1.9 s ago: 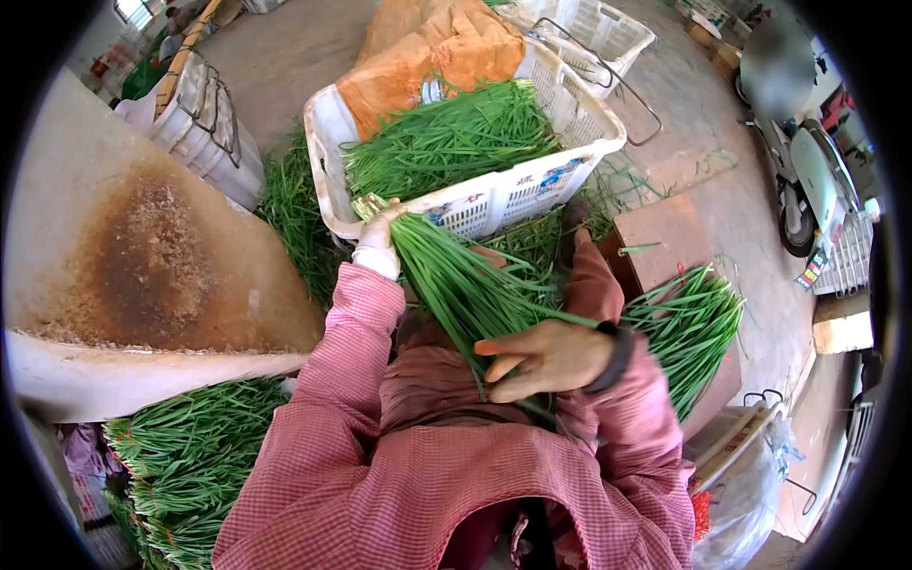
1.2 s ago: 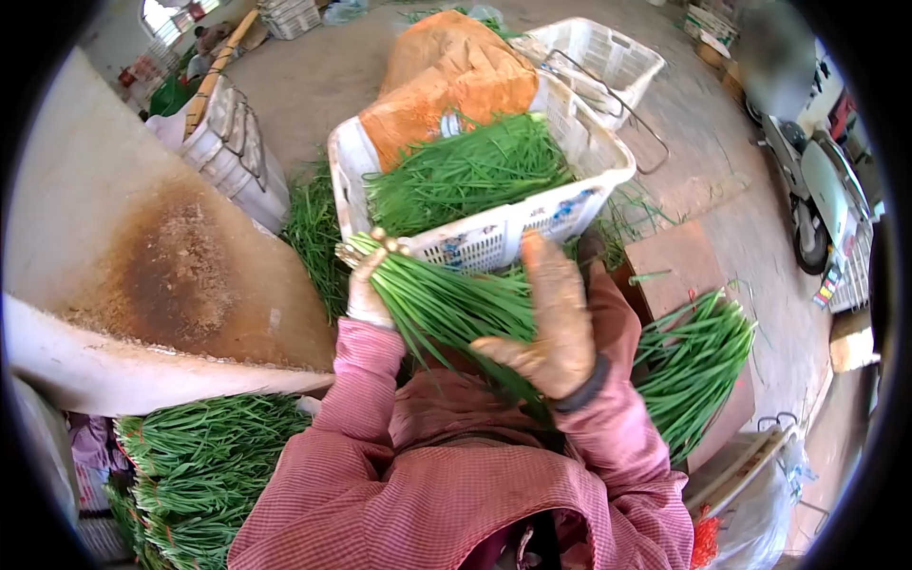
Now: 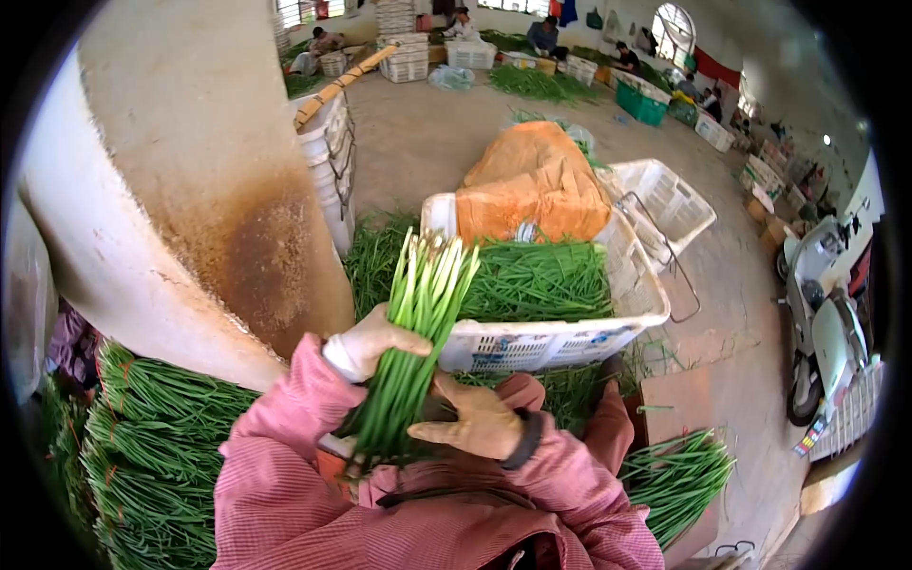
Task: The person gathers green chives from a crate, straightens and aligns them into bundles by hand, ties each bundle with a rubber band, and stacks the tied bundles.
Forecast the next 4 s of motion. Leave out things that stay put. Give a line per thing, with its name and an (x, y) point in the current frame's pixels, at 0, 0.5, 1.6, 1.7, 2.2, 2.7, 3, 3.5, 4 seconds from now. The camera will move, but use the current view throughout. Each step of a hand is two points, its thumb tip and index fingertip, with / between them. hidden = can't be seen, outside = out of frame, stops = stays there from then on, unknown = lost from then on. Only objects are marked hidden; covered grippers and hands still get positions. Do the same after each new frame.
bunch of green chives: (409, 349) (502, 449) (483, 446) (480, 444) (497, 444) (507, 450) (500, 443) (513, 440) (468, 312)
left hand: (434, 358)/(444, 326) (507, 479)/(516, 448) (481, 445)/(494, 437) (479, 444)/(491, 434) (499, 458)/(506, 439) (506, 477)/(518, 455) (497, 458)/(512, 443) (543, 428)/(557, 417) (452, 233)/(444, 208)
right hand: (427, 427)/(435, 366) (563, 375)/(558, 371) (529, 427)/(544, 407) (501, 445)/(511, 436) (561, 385)/(584, 347) (539, 425)/(536, 381) (581, 420)/(565, 380) (554, 376)/(549, 351) (594, 388)/(631, 358)

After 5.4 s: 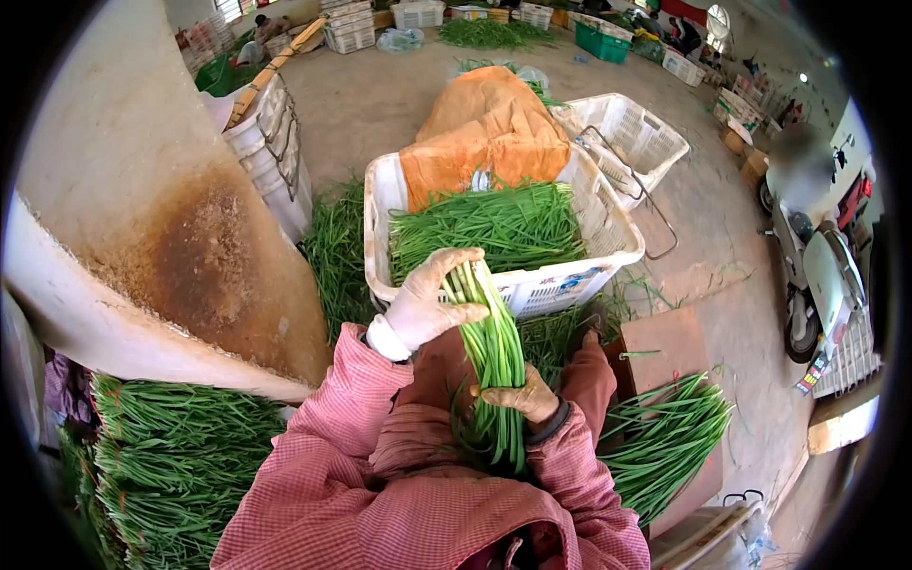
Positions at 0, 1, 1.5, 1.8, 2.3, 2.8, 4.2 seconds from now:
bunch of green chives: (494, 356) (748, 457) (692, 427) (693, 434) (675, 427) (673, 432) (667, 437)
red tie band: hidden (773, 414) (773, 414) (773, 414) (773, 414) (773, 414) (736, 399)
left hand: (476, 304)/(477, 256) (691, 320)/(680, 301) (710, 401)/(683, 375) (708, 428)/(690, 384) (693, 434)/(680, 385) (678, 444)/(678, 392) (664, 377)/(660, 373)
right hand: (491, 396)/(482, 366) (762, 440)/(761, 423) (684, 413)/(718, 427) (717, 440)/(737, 441) (696, 437)/(691, 432) (694, 428)/(689, 437) (686, 459)/(683, 467)

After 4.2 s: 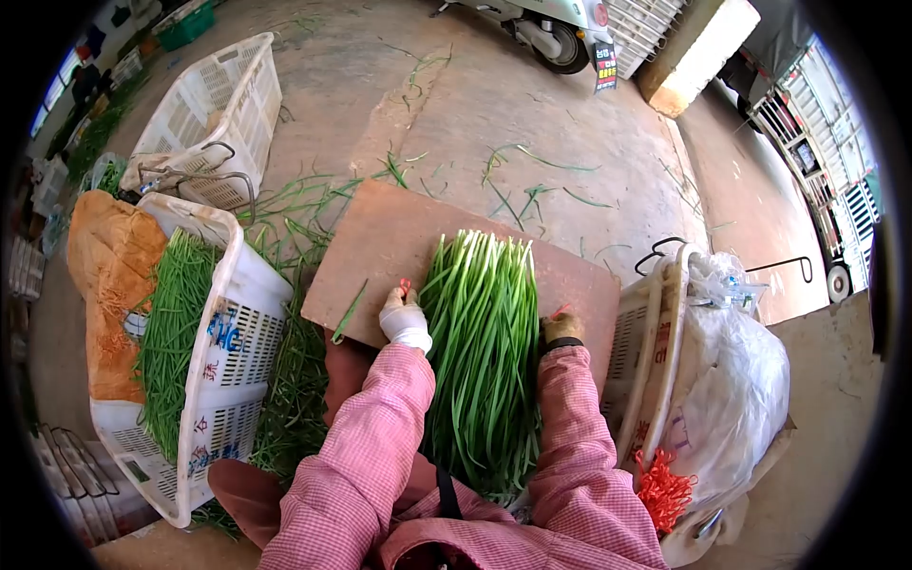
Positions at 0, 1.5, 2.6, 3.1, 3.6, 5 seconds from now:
bunch of green chives: (480, 342) (480, 342) (480, 342) (480, 342) (480, 342) (458, 318)
red tie band: (482, 302) (506, 323) (515, 308) (471, 319) (405, 295) (399, 369)
left hand: (409, 290)/(402, 288) (420, 284)/(425, 281) (419, 290)/(422, 288) (437, 289)/(436, 291) (442, 303)/(443, 299) (457, 319)/(455, 315)
right hand: (540, 317)/(548, 323) (557, 309)/(556, 297) (565, 299)/(563, 302) (519, 313)/(514, 308) (455, 303)/(455, 298) (479, 313)/(485, 317)

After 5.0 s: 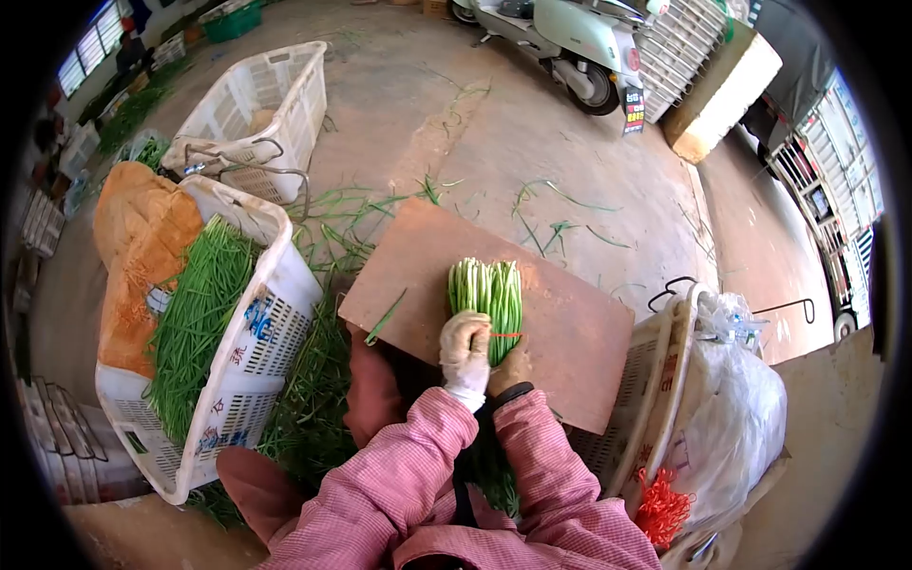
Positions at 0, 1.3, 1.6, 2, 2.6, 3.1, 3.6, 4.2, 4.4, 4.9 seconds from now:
bunch of green chives: (487, 335) (576, 366) (552, 357) (557, 343) (500, 324) (503, 332) (523, 317) (518, 321) (524, 316) (512, 325)
red tie band: (499, 335) (536, 330) (502, 325) (505, 324) (433, 325) (437, 354) (435, 318) (434, 322) stops
left hand: (491, 332)/(490, 328) (515, 340)/(550, 334) (492, 337)/(538, 336) (501, 332)/(550, 327) (417, 364)/(408, 273) (434, 371)/(428, 317) (439, 369)/(427, 327) (431, 356)/(423, 344) (440, 355)/(430, 338) (443, 376)/(429, 329)
right hand: (507, 332)/(510, 337) (537, 304)/(542, 308) (495, 313)/(512, 307) (498, 308)/(511, 305) (441, 361)/(429, 346) (443, 367)/(437, 379) (441, 257)/(434, 268) (443, 256)/(437, 271) (446, 254)/(437, 261) (563, 341)/(558, 340)

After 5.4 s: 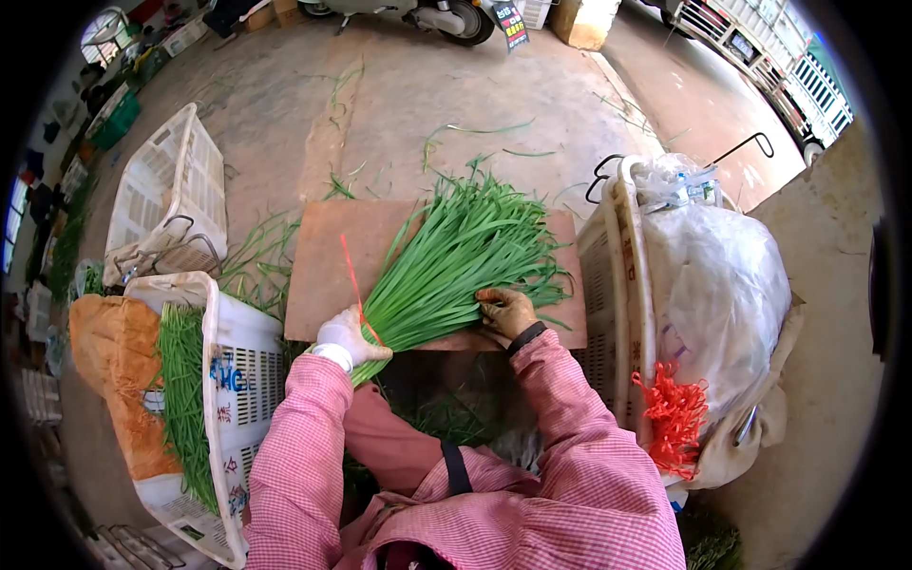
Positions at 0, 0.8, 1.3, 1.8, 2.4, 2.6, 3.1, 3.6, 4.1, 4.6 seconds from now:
bunch of green chives: (442, 282) (444, 279) (444, 277) (440, 277) (438, 277) (438, 278) (426, 283) (429, 282) (433, 280) (388, 302)
red tie band: (363, 319) (362, 317) (362, 320) (367, 320) (368, 321) (368, 324) (369, 322) (369, 323) (368, 324) (364, 366)
right hand: (482, 305)/(478, 296) (500, 263)/(496, 261) (547, 217)/(545, 210) (510, 180)/(502, 142) (554, 184)/(561, 169) (513, 227)/(513, 218) (456, 231)/(453, 221) (489, 195)/(492, 194) (486, 283)/(483, 274) (438, 397)/(406, 358)

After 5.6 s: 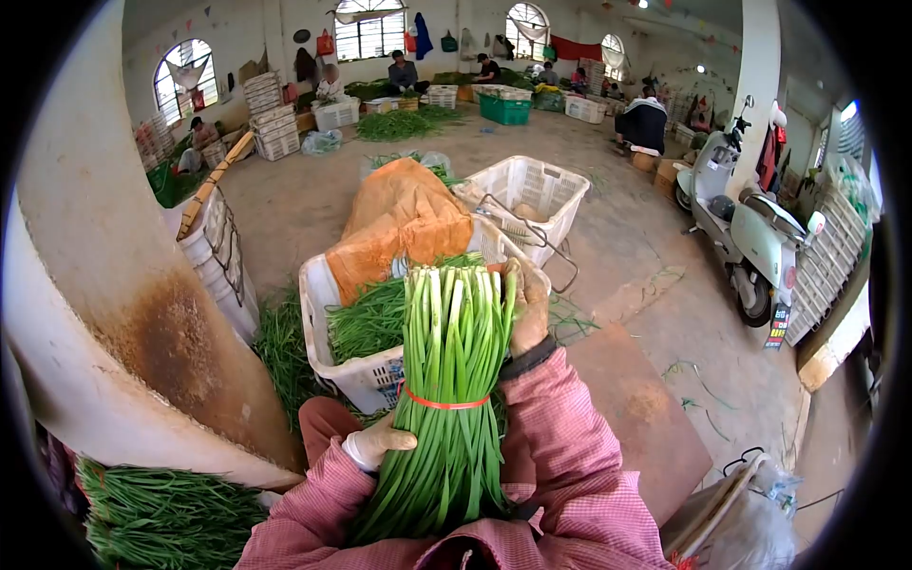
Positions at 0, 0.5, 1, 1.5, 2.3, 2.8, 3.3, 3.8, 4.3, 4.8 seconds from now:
bunch of green chives: (447, 399) (434, 400) hidden hidden hidden (304, 438) (304, 457) (305, 459) (317, 465) (316, 472)
red tie band: (446, 405) (433, 397) hidden hidden hidden (308, 430) (302, 445) (306, 444) (324, 442) (325, 446)
left hand: (413, 443)/(443, 409) (397, 430)/(429, 410) unknown
right hand: (518, 264)/(496, 268) (530, 303)/(529, 293) (528, 298)/(531, 285) (510, 304)/(507, 299) (534, 269)/(547, 234) (414, 350)/(413, 308) (383, 347)/(390, 339) (382, 368)/(379, 352) (358, 420)/(343, 412) (351, 398)/(332, 375)

